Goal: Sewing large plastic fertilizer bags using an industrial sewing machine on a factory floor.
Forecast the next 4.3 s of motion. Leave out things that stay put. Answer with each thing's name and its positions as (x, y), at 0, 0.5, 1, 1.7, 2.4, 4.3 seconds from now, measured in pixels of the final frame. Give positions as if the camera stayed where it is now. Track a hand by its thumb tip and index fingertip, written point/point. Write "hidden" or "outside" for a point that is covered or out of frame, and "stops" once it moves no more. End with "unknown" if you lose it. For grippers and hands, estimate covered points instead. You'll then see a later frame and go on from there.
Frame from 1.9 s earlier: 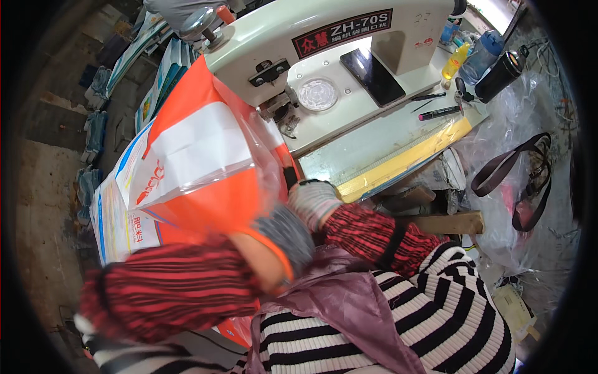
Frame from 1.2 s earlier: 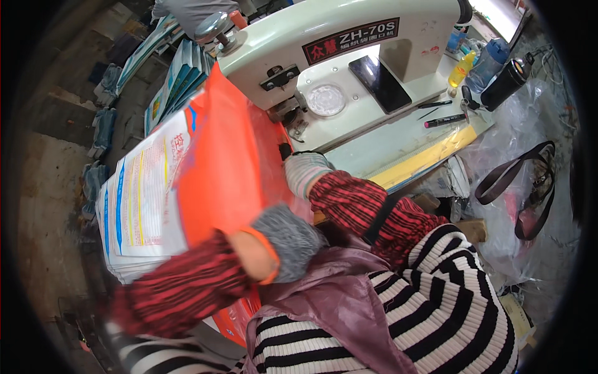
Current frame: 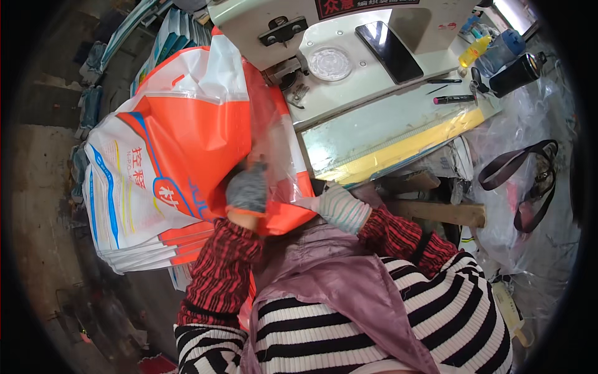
orange and white fertilizer bag: (187, 150) (181, 161) (190, 162) (194, 166) (189, 155) (140, 189)
left hand: (265, 177)/(261, 176) (294, 183)/(283, 169) (302, 185)/(291, 171) (301, 184)/(295, 174) (317, 205)/(315, 198) (141, 268)/(144, 255)
right hand: (299, 193)/(299, 182) (315, 207)/(299, 197) (308, 217)/(313, 188) (311, 172)/(306, 167) (289, 157)/(310, 155) (247, 269)/(255, 252)

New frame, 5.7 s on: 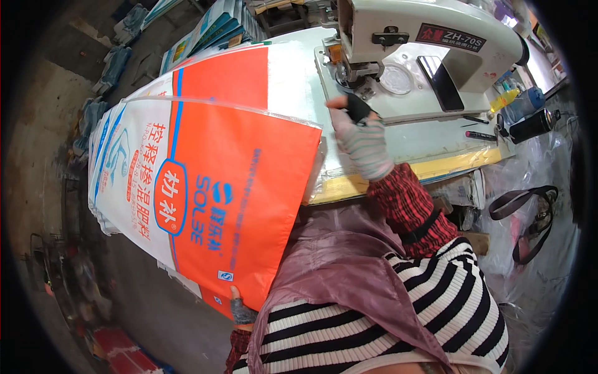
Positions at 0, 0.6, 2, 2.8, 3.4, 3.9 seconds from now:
orange and white fertilizer bag: (192, 192) (181, 202) (184, 254) stops
orange and white fertilizer bag: (210, 82) (210, 82) (210, 82) (193, 121) (196, 145) (187, 179)
left hand: (229, 283)/(229, 280) (234, 287)/(231, 287) (180, 246)/(172, 242) (282, 121)/(272, 120) (222, 175)/(219, 183) (180, 258)/(178, 261)
right hand: (333, 116)/(329, 114) (318, 182)/(326, 165) (277, 228)/(278, 228) (281, 108)/(284, 113) (265, 206)/(253, 196) (331, 85)/(344, 66)

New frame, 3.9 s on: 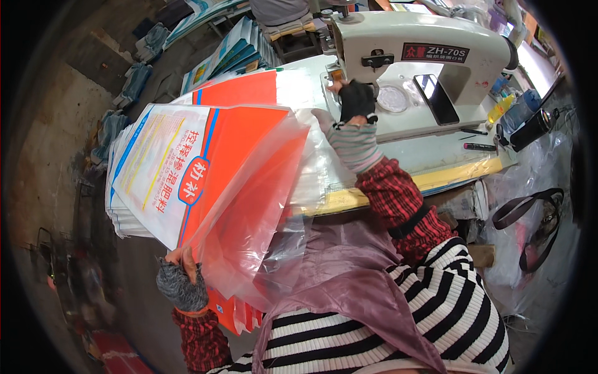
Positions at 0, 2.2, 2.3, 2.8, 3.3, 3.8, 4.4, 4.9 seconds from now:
orange and white fertilizer bag: (201, 182) (167, 234) (166, 232) (267, 155) (270, 145) (273, 132) (274, 124) (283, 88)
left hand: (186, 249)/(184, 253) (136, 315)/(137, 306) (125, 323)/(135, 316) (240, 70)/(240, 72) (337, 105)/(335, 108) (279, 217)/(277, 215) (326, 219)/(316, 205) (372, 197)/(382, 183)
right hand: (325, 102)/(335, 85) (307, 205)/(292, 197) (308, 205)/(293, 197) (339, 235)/(337, 231) (384, 261)/(389, 258) (359, 167)/(360, 165) (360, 185)/(362, 183) (348, 161)/(349, 158)

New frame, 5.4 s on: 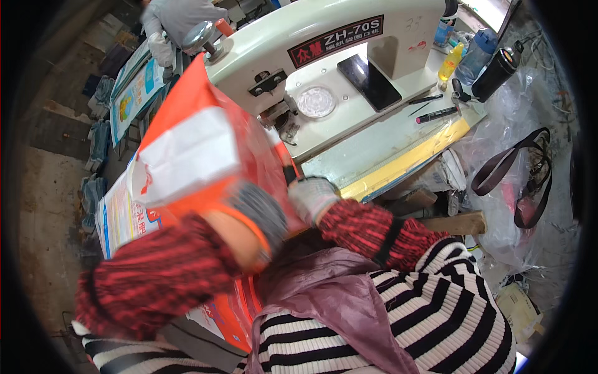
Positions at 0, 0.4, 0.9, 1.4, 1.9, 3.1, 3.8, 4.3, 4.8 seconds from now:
orange and white fertilizer bag: (196, 154) (204, 169) (201, 175) (192, 185) (192, 195) (202, 194) (168, 154) (147, 190) (149, 208)
left hand: (301, 256)/(295, 254) (310, 259)/(304, 258) (331, 263)/(325, 260) (313, 250)/(313, 247) (271, 205)/(265, 197) (340, 244)/(317, 224) (289, 175)/(296, 177) (304, 210)/(299, 201) (136, 258)/(140, 253)
right hand: (296, 195)/(298, 191) (301, 211)/(309, 201) (297, 201)/(300, 200) (293, 177)/(295, 175) (301, 236)/(313, 218) (301, 200)/(304, 205) (284, 170)/(295, 184) (234, 182)/(237, 178) (236, 238)/(235, 222)

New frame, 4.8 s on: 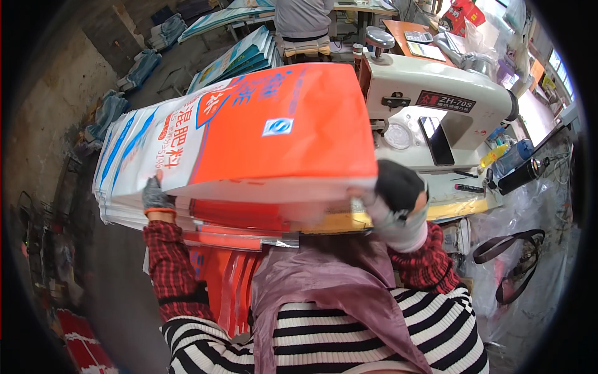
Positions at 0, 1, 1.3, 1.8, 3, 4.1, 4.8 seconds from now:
orange and white fertilizer bag: (234, 131) (224, 195) (225, 198) (204, 209) (185, 286) (204, 233) (204, 233)
orange and white fertilizer bag: (234, 213) (234, 213) (234, 213) (234, 213) (234, 213) (213, 146) (214, 147)
left hand: (157, 174)/(162, 173) (203, 286)/(207, 283) (215, 291)/(216, 285) (225, 297)/(218, 298) (221, 347)/(215, 347) (303, 159)/(296, 158) (234, 149)/(237, 158)
right hand: (354, 189)/(359, 177) (308, 189)/(313, 181) (328, 201)/(330, 200) (341, 224)/(347, 217) (249, 251)/(253, 257) (318, 227)/(316, 228) (321, 193)/(319, 194)

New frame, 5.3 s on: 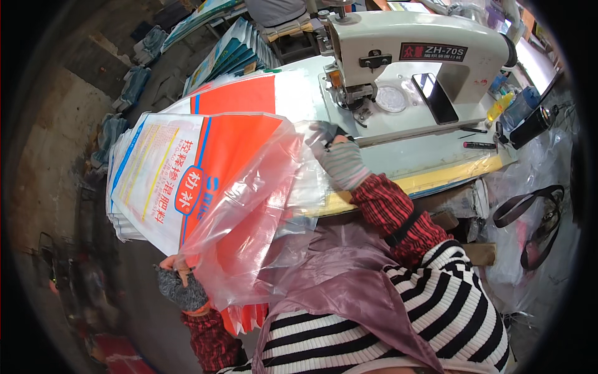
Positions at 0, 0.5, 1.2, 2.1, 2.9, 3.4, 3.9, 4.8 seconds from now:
orange and white fertilizer bag: (201, 192) (194, 196) (187, 218) (162, 243) (258, 163) (269, 139) (271, 132) (264, 136)
left hand: (178, 255)/(180, 259) (169, 267)/(176, 268) (234, 297)/(229, 283) (152, 324)/(147, 318) (245, 64)/(243, 71) (342, 114)/(340, 110) (225, 237)/(232, 230) (298, 239)/(296, 231)
right hand: (315, 146)/(317, 135) (279, 205)/(279, 202) (255, 162)/(248, 159) (300, 208)/(283, 202) (343, 233)/(346, 230) (391, 252)/(394, 248) (352, 159)/(356, 157) (359, 187)/(360, 185)

